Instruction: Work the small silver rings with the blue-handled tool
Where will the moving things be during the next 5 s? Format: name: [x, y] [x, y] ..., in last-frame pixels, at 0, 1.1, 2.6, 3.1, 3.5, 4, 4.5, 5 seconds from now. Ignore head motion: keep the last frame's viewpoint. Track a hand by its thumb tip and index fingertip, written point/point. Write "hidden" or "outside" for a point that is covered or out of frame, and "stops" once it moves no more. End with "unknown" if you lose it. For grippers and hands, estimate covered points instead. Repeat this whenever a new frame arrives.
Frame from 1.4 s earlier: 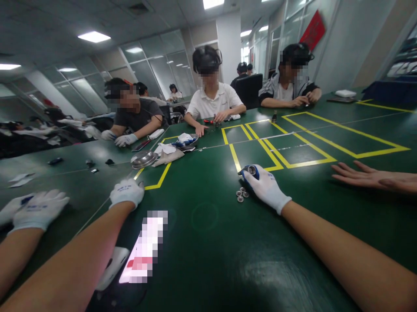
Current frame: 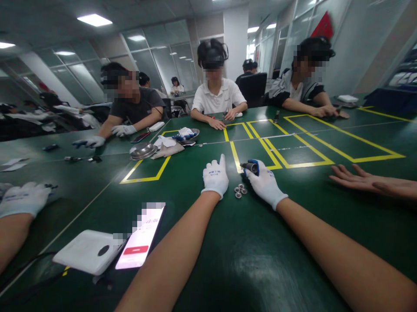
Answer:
black metal housing with a round silver socket: [250, 166] [246, 167] [250, 169] [249, 168] [248, 170] [249, 169] [236, 167] [237, 167]
left hand: [222, 171]/[222, 156] [237, 171]/[241, 168] [239, 173]/[242, 169] [240, 174]/[242, 168] [241, 177]/[244, 162] [239, 176]/[248, 162] [237, 171]/[236, 162] [236, 172]/[240, 163]
right hand: [247, 170]/[249, 162] [247, 165]/[249, 170] [245, 168]/[247, 171] [244, 168]/[248, 172] [243, 172]/[245, 168] [241, 173]/[243, 167] [243, 172]/[242, 165] [239, 176]/[236, 170]

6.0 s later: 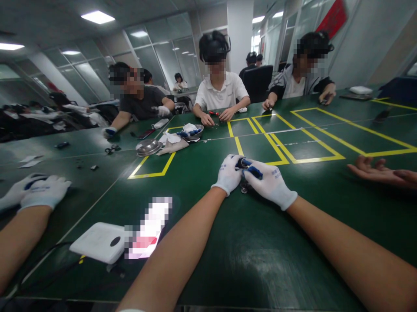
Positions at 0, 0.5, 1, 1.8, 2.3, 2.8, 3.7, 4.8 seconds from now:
right hand: [245, 173]/[241, 166] [247, 171]/[243, 168] [247, 171]/[246, 173] [246, 172]/[244, 170] [246, 172]/[243, 169] [246, 173]/[243, 170] [246, 172]/[243, 169] [252, 165]/[251, 165]

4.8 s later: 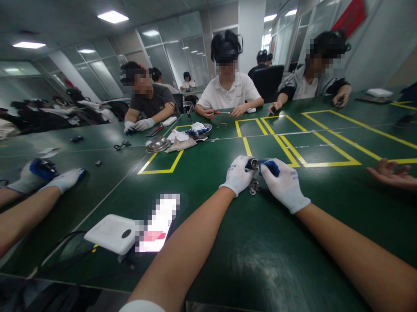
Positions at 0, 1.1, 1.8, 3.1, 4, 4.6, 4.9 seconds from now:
black metal housing with a round silver socket: [253, 165] [253, 165] [266, 167] [265, 165] stops
left hand: [255, 168]/[254, 161] [250, 168]/[254, 160] [256, 173]/[262, 157] [175, 172]/[175, 172] [193, 180]/[191, 178] [168, 177]/[166, 177] [169, 177]/[166, 179]

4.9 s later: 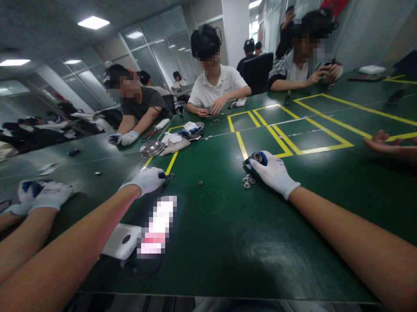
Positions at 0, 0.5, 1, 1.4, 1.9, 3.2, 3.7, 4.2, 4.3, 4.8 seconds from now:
black metal housing with a round silver socket: [255, 159] [255, 159] [255, 159] [256, 159] [255, 159] [236, 135] [191, 129] [210, 148] [210, 148] [215, 147]
small silver ring: hidden [178, 176] [178, 176] [200, 182] [232, 190] stops
thin dark metal shaft: [167, 180] [167, 180] [167, 180] [168, 179] [169, 177] [232, 160] hidden hidden hidden [365, 136]
left hand: [166, 180]/[163, 182] [179, 172]/[175, 175] [173, 172]/[174, 172] [200, 178]/[201, 180] [169, 178]/[165, 167] [234, 142]/[236, 131] [197, 128]/[192, 124] [213, 150]/[209, 143] [214, 151]/[210, 144] [220, 149]/[215, 143]
right hand: [251, 160]/[253, 161] [251, 160]/[254, 161] [251, 160]/[253, 161] [251, 160]/[254, 161] [251, 160]/[254, 161] [233, 134]/[234, 135] [205, 165]/[216, 149] [253, 144]/[265, 136] [271, 139]/[287, 133] [313, 130]/[323, 130]

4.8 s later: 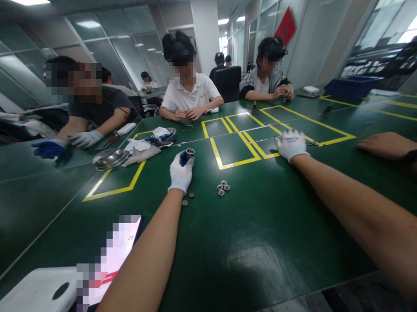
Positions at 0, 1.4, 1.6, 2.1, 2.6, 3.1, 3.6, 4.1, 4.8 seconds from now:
black metal housing with a round silver socket: [188, 155] [210, 163] [212, 162] stops
left hand: [193, 157]/[188, 151] [213, 168]/[215, 158] [214, 168]/[217, 158] stops
right hand: [275, 138]/[283, 137] [217, 166]/[211, 165] [218, 165]/[213, 164] [220, 164]/[214, 165] stops

